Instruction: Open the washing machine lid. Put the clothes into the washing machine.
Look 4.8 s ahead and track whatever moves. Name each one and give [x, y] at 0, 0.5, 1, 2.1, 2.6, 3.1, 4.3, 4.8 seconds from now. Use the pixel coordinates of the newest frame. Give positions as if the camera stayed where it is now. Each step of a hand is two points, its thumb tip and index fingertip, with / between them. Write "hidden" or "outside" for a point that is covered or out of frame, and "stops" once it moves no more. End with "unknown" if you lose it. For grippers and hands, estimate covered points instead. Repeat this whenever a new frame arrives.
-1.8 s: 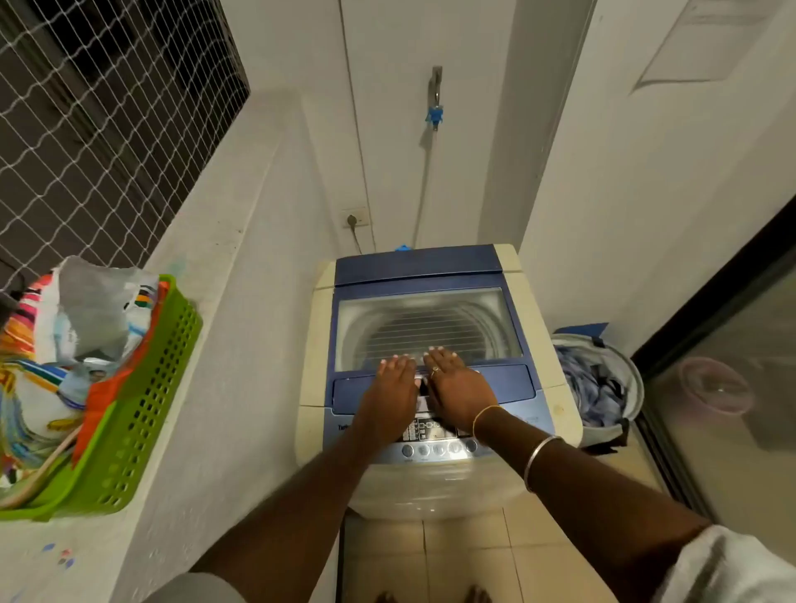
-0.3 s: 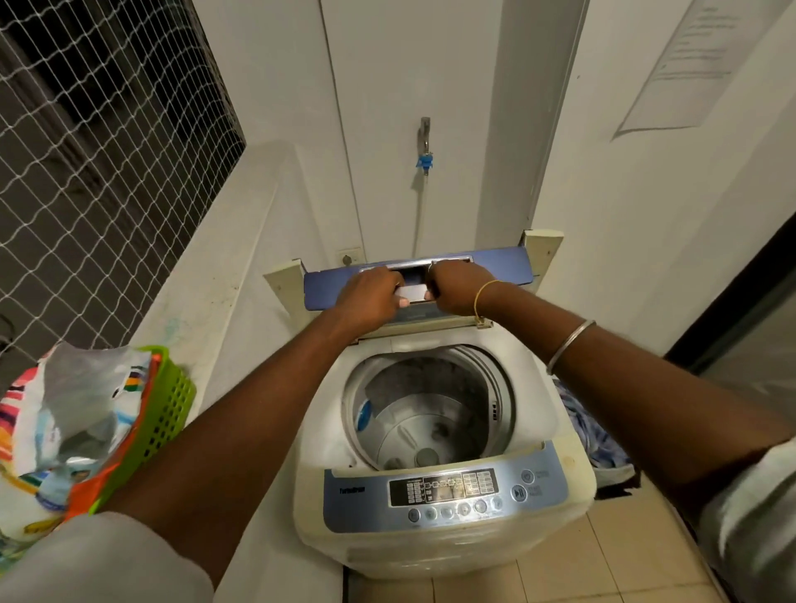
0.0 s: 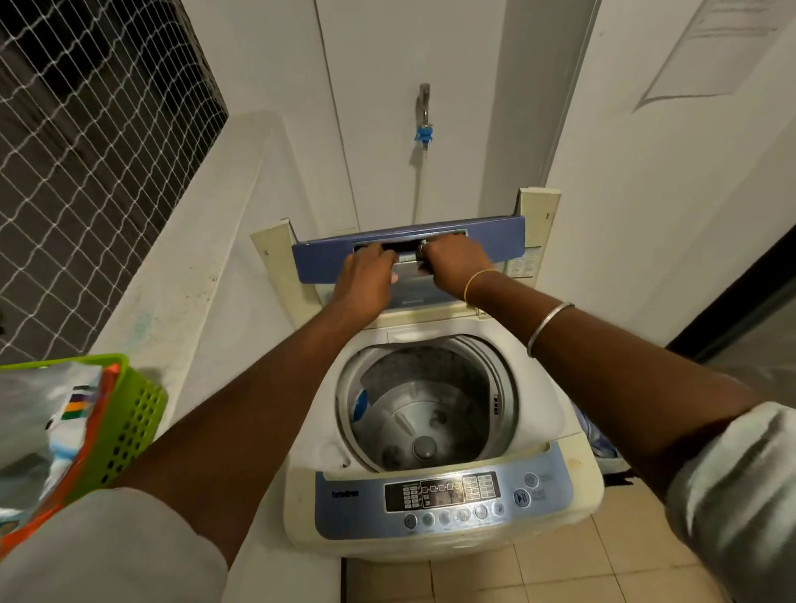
left hand: [388, 278]/[392, 264] [383, 293]/[393, 254] [385, 300]/[394, 257] [386, 390]/[371, 355] [393, 419]/[384, 383] [477, 452]/[464, 415] [666, 411]/[647, 380] [625, 390]/[613, 362]
right hand: [430, 265]/[427, 260] [432, 270]/[429, 260] [439, 281]/[430, 263] [418, 383]/[426, 341] [427, 413]/[437, 370] [511, 450]/[517, 403] [687, 412]/[688, 377] [645, 392]/[644, 365]

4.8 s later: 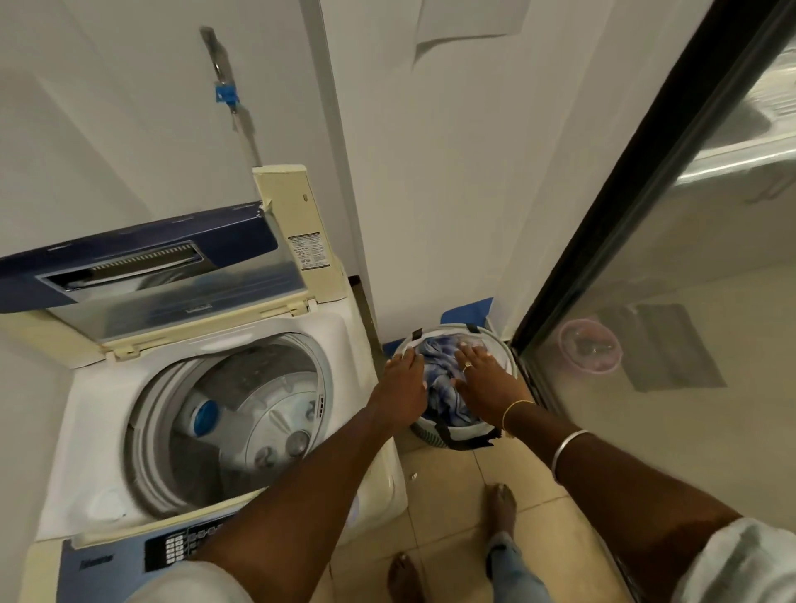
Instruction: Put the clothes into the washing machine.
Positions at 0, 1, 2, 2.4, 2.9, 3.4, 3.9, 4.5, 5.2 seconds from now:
blue plaid cloth: [445, 379] [448, 371] [449, 328] [344, 303] [248, 385] [296, 401] [272, 415] stops
left hand: [427, 379]/[421, 349] [443, 369]/[430, 363] [447, 309]/[429, 300] [327, 306]/[319, 300] [206, 404]/[205, 413] [260, 402]/[266, 405] [222, 417]/[226, 412] [241, 390]/[234, 390] [432, 308]/[431, 314]
right hand: [452, 376]/[458, 345] [444, 385]/[455, 356] [449, 311]/[462, 276] [369, 331]/[375, 307] [254, 410]/[260, 373] [309, 392]/[316, 370] [201, 393]/[187, 398] [267, 376]/[264, 362] [453, 299]/[453, 304]

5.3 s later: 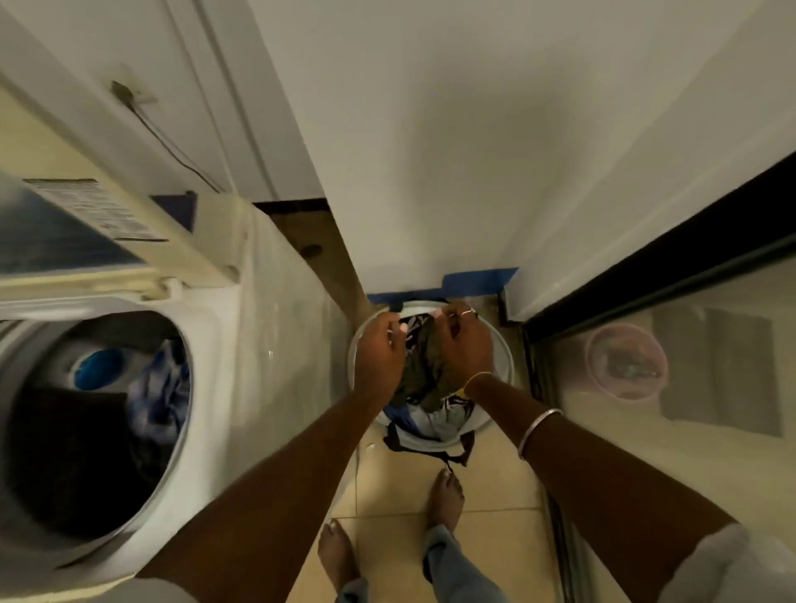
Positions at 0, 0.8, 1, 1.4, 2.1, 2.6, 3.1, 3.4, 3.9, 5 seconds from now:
dark olive garment: [423, 367] [421, 367] [418, 355] [355, 292] [135, 372] [161, 405] [161, 405] hidden hidden hidden
black and white patterned garment: [418, 326] [418, 326] [418, 326] [418, 326] [418, 326] [418, 326] [418, 326] [424, 350] [421, 350] [68, 442]
left hand: [403, 327]/[402, 325] [434, 389]/[405, 344] [411, 341]/[392, 313] [306, 298]/[312, 283] outside/[8, 430] [119, 370]/[133, 363] [396, 324]/[399, 326] [407, 365]/[403, 357] [418, 395]/[407, 359] outside
right hand: [442, 314]/[441, 319] [438, 352]/[433, 352] [429, 323]/[420, 328] [342, 389]/[379, 328] [18, 418]/[98, 360] [148, 367]/[154, 368] [436, 326]/[433, 336] [424, 360]/[433, 346] [424, 360]/[419, 357] [206, 380]/[196, 367]

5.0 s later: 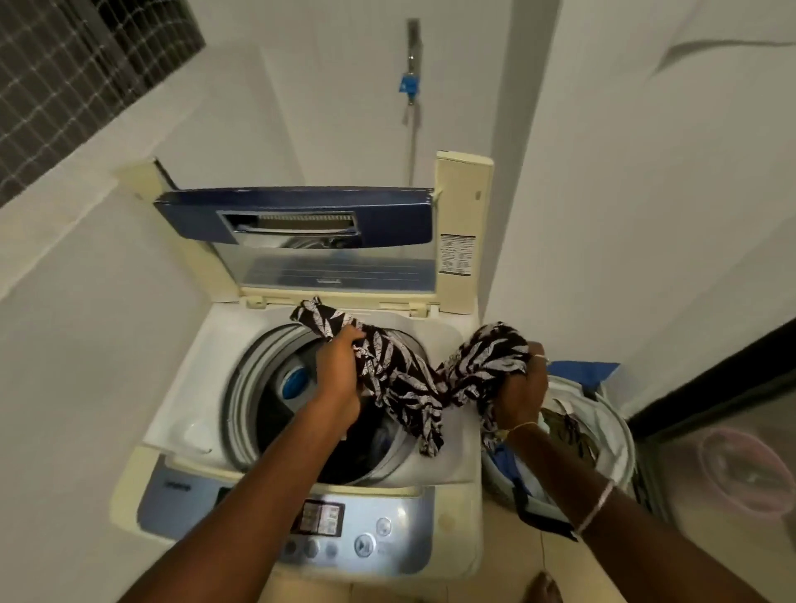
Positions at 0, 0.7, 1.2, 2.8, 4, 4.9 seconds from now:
black and white patterned garment: [420, 373] [355, 397] [379, 407] hidden [361, 426] [361, 426]
grey and blue garment: [516, 470] [516, 470] [516, 470] [526, 452] [587, 378] [311, 368]
left hand: [363, 338]/[370, 341] [305, 394]/[306, 396] [346, 388]/[350, 390] [528, 414]/[520, 411] [599, 349]/[593, 337] [292, 366]/[305, 379]
right hand: [504, 349]/[495, 343] [328, 387]/[345, 375] [385, 389]/[383, 378] [535, 452]/[541, 437] [576, 415]/[639, 393] [340, 355]/[354, 338]

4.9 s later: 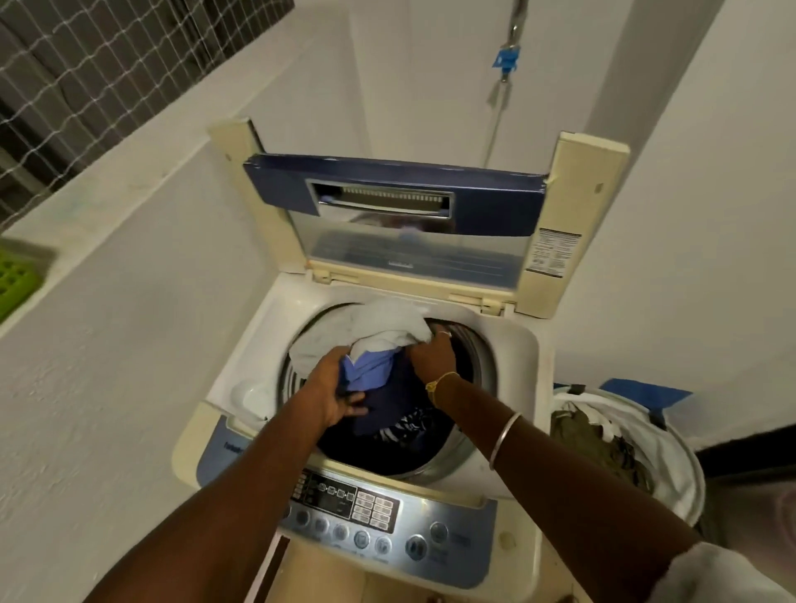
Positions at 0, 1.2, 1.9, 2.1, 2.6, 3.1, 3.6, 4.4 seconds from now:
grey and blue garment: [367, 351] [403, 392] [403, 392] [403, 392] [403, 392] hidden hidden hidden
khaki brown garment: [597, 445] [597, 445] [590, 439] [608, 419] [610, 381] [369, 353] [375, 401] [375, 401]
left hand: [355, 348]/[364, 363] [631, 410]/[625, 411] [601, 473]/[575, 441] unknown
right hand: [404, 343]/[418, 328] [651, 432]/[649, 434] [625, 452]/[619, 453] [652, 425]/[644, 433] [674, 408]/[712, 385] [416, 352]/[429, 330] [475, 339]/[474, 334] [626, 417]/[623, 419]

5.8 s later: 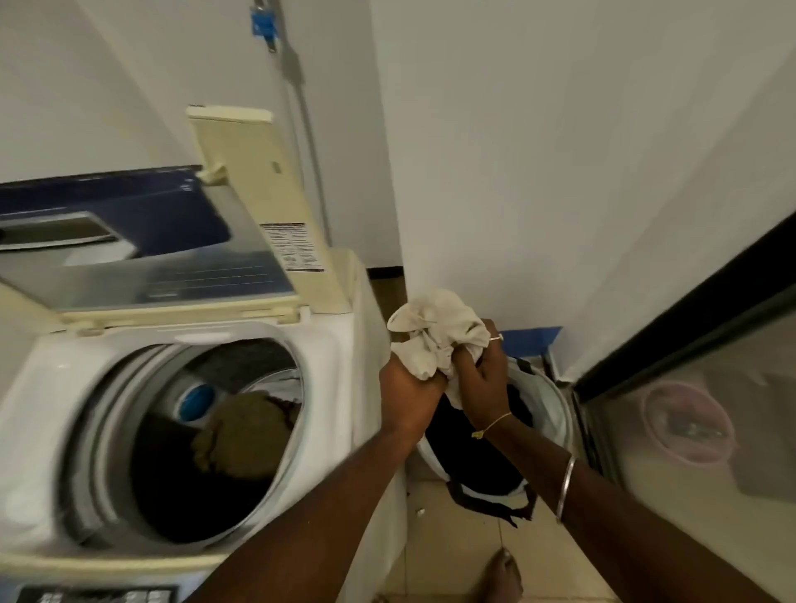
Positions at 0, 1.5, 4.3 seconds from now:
off-white cloth: [438, 333] [288, 387] hidden
black garment: [473, 445] [473, 445] [218, 388]
left hand: [448, 360]/[426, 342] [463, 347]/[465, 345] [178, 394]/[199, 409]
right hand: [458, 341]/[456, 332] [493, 358]/[495, 356] [231, 382]/[247, 355]

